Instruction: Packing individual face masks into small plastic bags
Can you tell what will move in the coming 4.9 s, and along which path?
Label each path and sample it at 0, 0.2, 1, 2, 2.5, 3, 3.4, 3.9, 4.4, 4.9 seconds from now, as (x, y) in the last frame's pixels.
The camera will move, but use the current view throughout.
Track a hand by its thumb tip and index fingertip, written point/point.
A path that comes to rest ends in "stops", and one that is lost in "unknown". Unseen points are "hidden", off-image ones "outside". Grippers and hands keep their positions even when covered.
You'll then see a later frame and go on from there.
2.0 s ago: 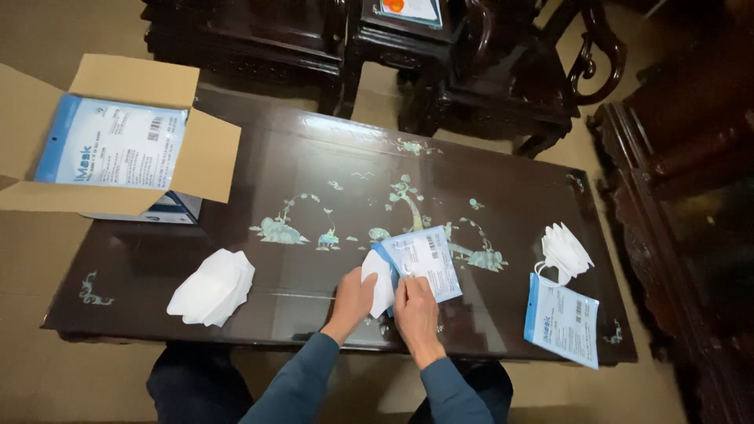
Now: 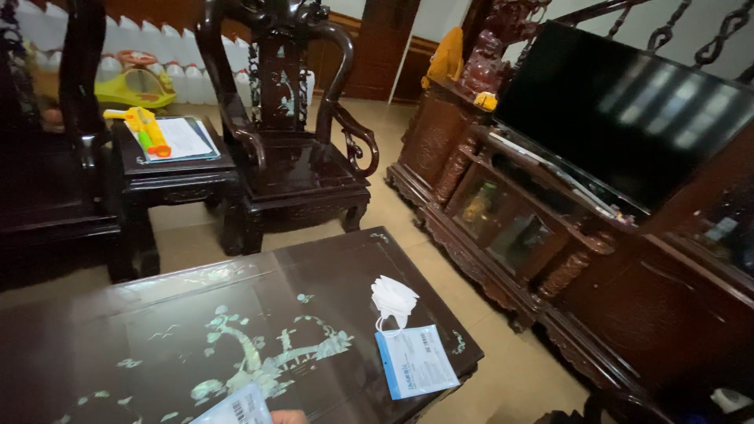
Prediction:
blue and white plastic mask bag: (236, 411) outside outside (225, 419) (232, 407) (242, 395) (252, 390) stops
right hand: outside/(267, 415) outside/(261, 421) outside outside outside/(224, 419) outside/(241, 413) (250, 423)/(248, 407) (251, 423)/(248, 406) (251, 423)/(249, 407) outside

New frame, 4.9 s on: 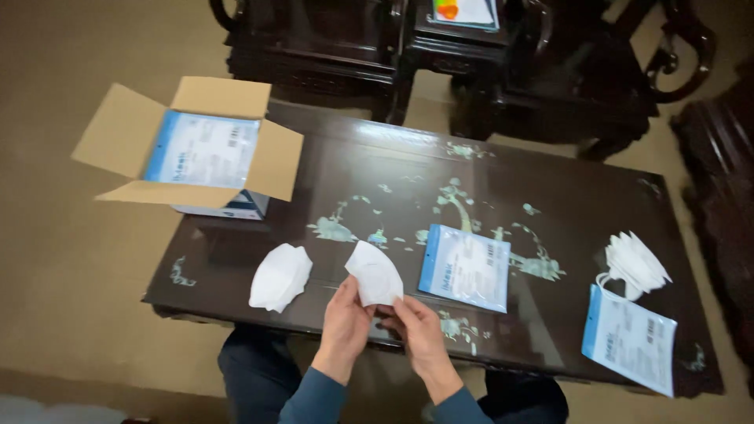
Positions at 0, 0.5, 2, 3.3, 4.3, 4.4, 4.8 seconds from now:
blue and white plastic mask bag: (465, 267) (465, 267) (465, 267) (458, 260) (438, 275) (437, 277) (433, 286)
white folded face mask: (375, 274) (399, 268) (405, 285) (416, 273) hidden hidden hidden
left hand: (349, 277)/(360, 271) (387, 271)/(386, 269) (407, 308)/(402, 294) (418, 269)/(418, 275) (429, 267)/(444, 273) (429, 272)/(439, 277) (424, 277)/(428, 276)
right hand: (396, 299)/(387, 300) (425, 269)/(426, 261) (410, 284)/(405, 291) (444, 275)/(444, 278) (418, 297)/(420, 292) (412, 301)/(414, 292) (458, 290)/(459, 281)

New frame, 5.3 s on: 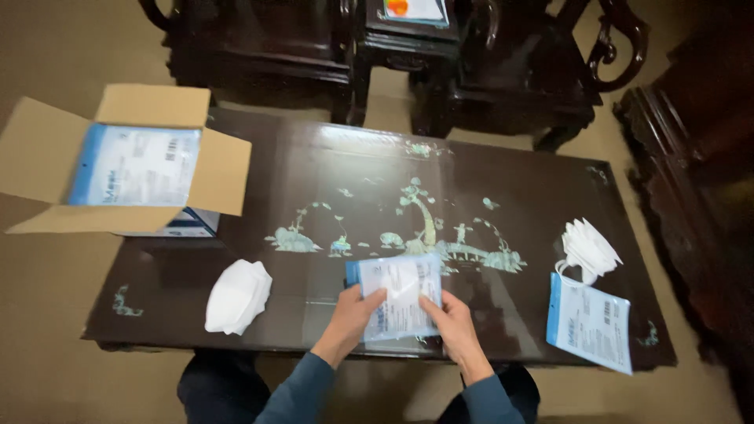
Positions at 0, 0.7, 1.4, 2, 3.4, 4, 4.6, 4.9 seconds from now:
blue and white plastic mask bag: (396, 297) (377, 287) (403, 278) (388, 272) (431, 267) (435, 272) stops
white folded face mask: hidden hidden hidden hidden (238, 287) (347, 296) (368, 305) (365, 313)
left hand: (385, 290)/(389, 292) (370, 297)/(351, 264) (380, 278)/(363, 245) (375, 289)/(367, 262) (250, 294)/(230, 276) (331, 284)/(337, 281) (357, 294)/(363, 285) (357, 285)/(368, 305)
right hand: (422, 299)/(419, 295) (396, 307)/(419, 272) (409, 301)/(405, 292) (387, 307)/(390, 279) (429, 291)/(431, 280) (397, 292)/(400, 276) (385, 303)/(391, 284) (377, 304)/(378, 292)

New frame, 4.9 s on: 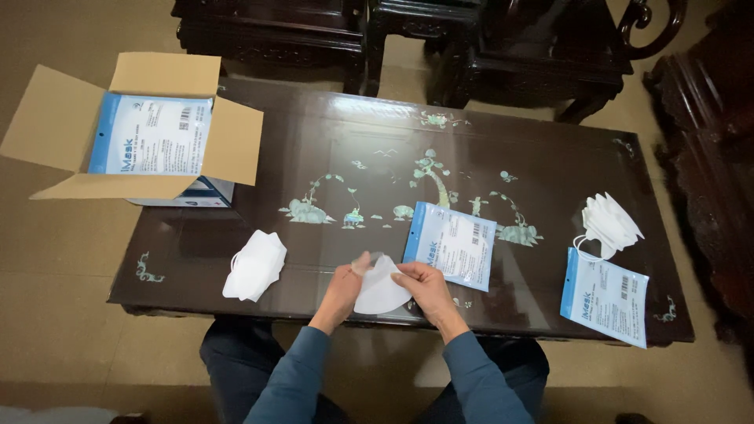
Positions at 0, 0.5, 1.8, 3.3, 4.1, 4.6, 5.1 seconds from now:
blue and white plastic mask bag: (450, 246) (450, 246) (450, 246) (432, 255) (406, 267) (409, 272) (391, 258)
white folded face mask: (381, 286) (386, 283) (387, 274) (397, 271) hidden hidden hidden
left hand: (374, 258)/(384, 277) (384, 282)/(378, 260) (379, 269)/(385, 263) (404, 264)/(402, 274) (403, 259)/(387, 259) (395, 261)/(396, 271) (383, 264)/(361, 233)
right hand: (393, 278)/(394, 266) (396, 280)/(403, 261) (404, 270)/(404, 269) (415, 277)/(416, 276) (420, 282)/(426, 269) (434, 272)/(430, 261) (411, 270)/(436, 239)

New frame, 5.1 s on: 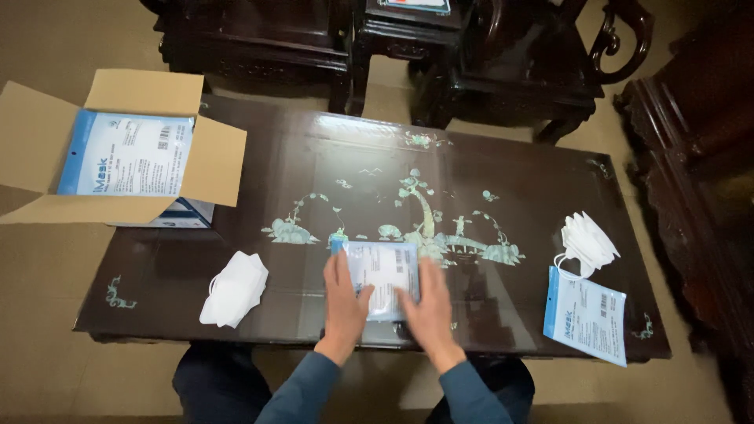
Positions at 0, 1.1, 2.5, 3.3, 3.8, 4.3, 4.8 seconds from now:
blue and white plastic mask bag: (377, 279) (383, 269) (447, 257) stops
white folded face mask: hidden hidden hidden (233, 279) (362, 268) (370, 280) (368, 279)
left hand: (369, 286)/(347, 255) (360, 260)/(347, 235) (310, 275)/(298, 256) (228, 285)/(233, 274) (338, 270)/(347, 269) (342, 271)/(354, 273) (370, 297)/(356, 272)
right hand: (397, 292)/(422, 260) (412, 305)/(405, 268) (445, 278)/(446, 265) (445, 280)/(460, 264) (382, 285)/(377, 282) (389, 285)/(389, 284) (389, 286)/(397, 269)

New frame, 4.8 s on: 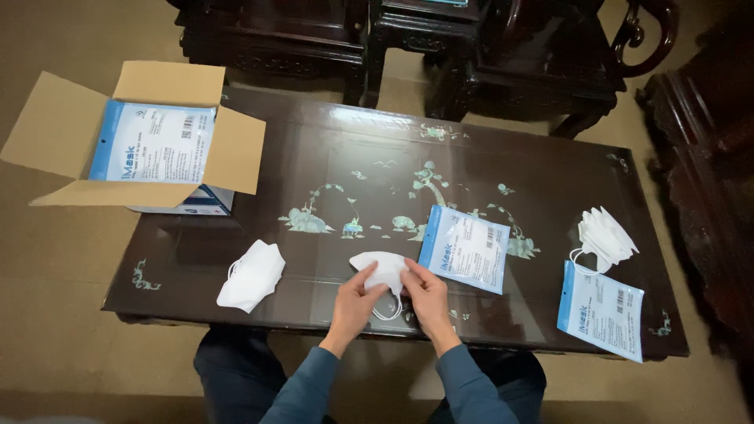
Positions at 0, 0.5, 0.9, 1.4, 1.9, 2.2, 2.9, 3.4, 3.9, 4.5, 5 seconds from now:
blue and white plastic mask bag: (464, 249) (464, 249) (464, 249) (464, 249) (468, 245) (470, 245) (428, 257) (419, 262) (420, 273) (405, 280) (402, 283)
white folded face mask: (382, 270) (375, 271) (391, 274) (372, 283) (368, 285) (368, 285) (392, 284) (387, 284) hidden hidden hidden
left hand: (383, 287)/(370, 262) (373, 286)/(372, 283) (382, 299)/(387, 287) (370, 279)/(376, 283) (365, 277)/(371, 280) (366, 277)/(374, 279) (392, 283)/(396, 290) (388, 285)/(387, 296) (394, 270)/(413, 270) (390, 278)/(393, 274) (389, 282)/(385, 292)
right hand: (403, 277)/(410, 261) (400, 280)/(401, 268) (392, 279)/(388, 279) (425, 264)/(432, 254) (433, 254)/(448, 251) (440, 258)/(447, 250) (416, 284)/(418, 288) (406, 291)/(407, 291) (402, 295)/(404, 297) (436, 280)/(440, 270) (424, 293)/(423, 282)

